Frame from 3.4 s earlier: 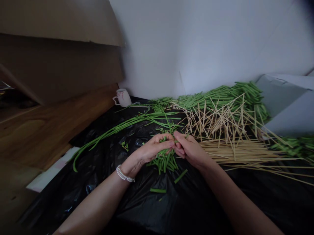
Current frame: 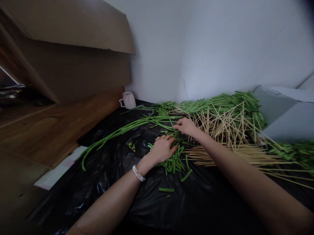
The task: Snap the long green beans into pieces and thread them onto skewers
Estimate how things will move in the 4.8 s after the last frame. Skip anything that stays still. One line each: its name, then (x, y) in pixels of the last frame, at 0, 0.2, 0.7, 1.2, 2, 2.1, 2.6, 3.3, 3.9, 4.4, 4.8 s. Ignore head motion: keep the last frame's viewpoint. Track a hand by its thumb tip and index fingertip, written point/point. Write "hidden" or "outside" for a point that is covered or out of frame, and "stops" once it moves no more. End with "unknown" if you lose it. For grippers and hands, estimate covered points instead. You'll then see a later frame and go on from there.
long green bean: hidden (173, 123) (183, 114) (185, 132) (194, 131) (195, 132) (192, 134) (191, 135) (193, 131) (192, 135) (192, 137)
left hand: (178, 146)/(176, 143) (178, 147)/(176, 143) (178, 147)/(177, 143) (175, 134)/(175, 137) (177, 132)/(175, 135) (175, 131)/(174, 134) (172, 130)/(169, 132) (178, 133)/(175, 139) (182, 141)/(181, 144) (175, 130)/(173, 135) (174, 128)/(175, 134)
right hand: (174, 127)/(177, 130) (172, 127)/(175, 127) (181, 114)/(182, 116) (184, 135)/(183, 134) (185, 133)/(188, 136) (183, 134)/(186, 137) (176, 138)/(178, 139) (179, 139)/(180, 139) (186, 132)/(187, 134) (176, 137)/(173, 132) (174, 139)/(171, 133)

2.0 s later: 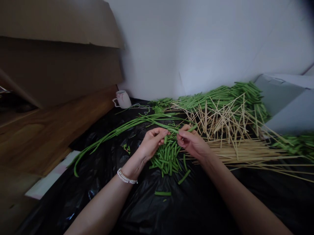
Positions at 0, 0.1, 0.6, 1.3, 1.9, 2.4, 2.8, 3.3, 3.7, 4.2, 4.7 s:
long green bean: (189, 130) (190, 130) (188, 133) (186, 134) (188, 129) (188, 134) (188, 136) (189, 137) (185, 134) (181, 133) (188, 130)
left hand: (170, 132)/(169, 135) (169, 131)/(169, 133) (166, 130)/(163, 132) (172, 133)/(169, 139) (176, 141)/(176, 144) (168, 130)/(168, 134) (167, 127)/(170, 133) (168, 129)/(169, 134) (158, 122)/(158, 132) (175, 138)/(172, 145) (172, 134)/(170, 139)
right hand: (179, 132)/(183, 135) (177, 133)/(181, 136) (170, 138)/(173, 139) (173, 139)/(174, 139) (180, 131)/(182, 133) (170, 138)/(166, 132) (168, 140)/(165, 133) (168, 141)/(165, 135) (176, 134)/(178, 137) (172, 139)/(174, 139) (174, 134)/(175, 134)

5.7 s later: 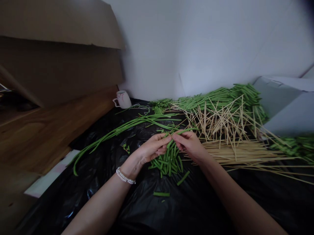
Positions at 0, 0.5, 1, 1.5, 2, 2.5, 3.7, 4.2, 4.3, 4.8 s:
long green bean: (184, 131) (183, 130) (191, 132) (205, 140) (197, 135) (191, 130) (204, 143) (201, 139) stops
left hand: (173, 138)/(167, 143) (176, 144)/(175, 147) (169, 133)/(165, 138) (162, 127)/(161, 134) (173, 135)/(173, 145) (175, 144)/(176, 148) (166, 129)/(164, 134) (164, 127)/(163, 134) stops
right hand: (172, 136)/(174, 142) (174, 135)/(175, 138) (171, 136)/(168, 134) (173, 136)/(173, 143) (171, 137)/(174, 139) (175, 135)/(178, 137) (171, 135)/(167, 129) (171, 134)/(167, 132) (171, 134)/(166, 132) (170, 136)/(165, 135)

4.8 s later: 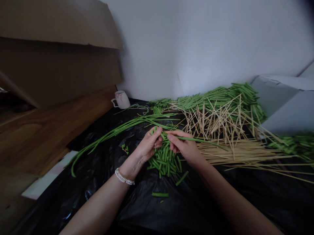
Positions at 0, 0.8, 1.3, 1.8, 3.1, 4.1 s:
long green bean: (197, 140) (200, 135) (192, 132) (189, 127) (189, 141) (191, 132)
left hand: (164, 128)/(159, 135) (157, 124)/(155, 132) (170, 136)/(170, 145) (172, 141)/(172, 148) (157, 123)/(159, 137) (162, 127)/(158, 134)
right hand: (168, 136)/(163, 135) (173, 130)/(174, 137) (170, 135)/(172, 138) (175, 132)/(176, 134) (163, 142)/(158, 137) (173, 132)/(172, 138)

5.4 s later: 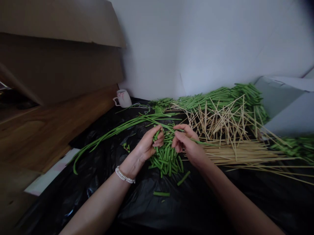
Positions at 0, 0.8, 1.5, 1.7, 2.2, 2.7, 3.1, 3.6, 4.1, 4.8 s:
long green bean: (189, 136) (181, 129) (178, 141) (179, 140) (179, 136) (179, 132) (177, 135) stops
left hand: (164, 126)/(162, 133) (177, 141)/(175, 146) (167, 129)/(164, 137) (164, 126)/(162, 136) (173, 136)/(170, 139) (176, 140)/(175, 143) (170, 133)/(168, 137) (170, 132)/(167, 137) (168, 130)/(166, 134) (170, 133)/(167, 135)
right hand: (175, 131)/(174, 131) (175, 132)/(176, 135) (168, 138)/(166, 135) (168, 138)/(165, 136) (171, 136)/(173, 138) (173, 133)/(174, 136) (171, 135)/(168, 130) (171, 137)/(166, 133) (172, 133)/(176, 140) (173, 134)/(171, 136)

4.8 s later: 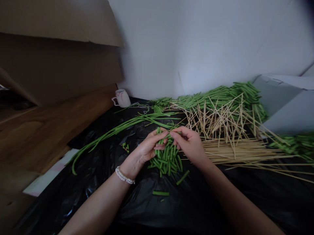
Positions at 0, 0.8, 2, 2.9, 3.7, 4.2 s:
left hand: (169, 133)/(166, 134) (173, 136)/(171, 142) (162, 125)/(162, 128) (168, 137)/(169, 131) (171, 145)/(172, 137) (171, 146)/(172, 138)
right hand: (171, 133)/(170, 135) (174, 138)/(174, 141) (186, 126)/(182, 129) (181, 131)/(178, 127) (182, 115)/(178, 118) (158, 126)/(160, 122)

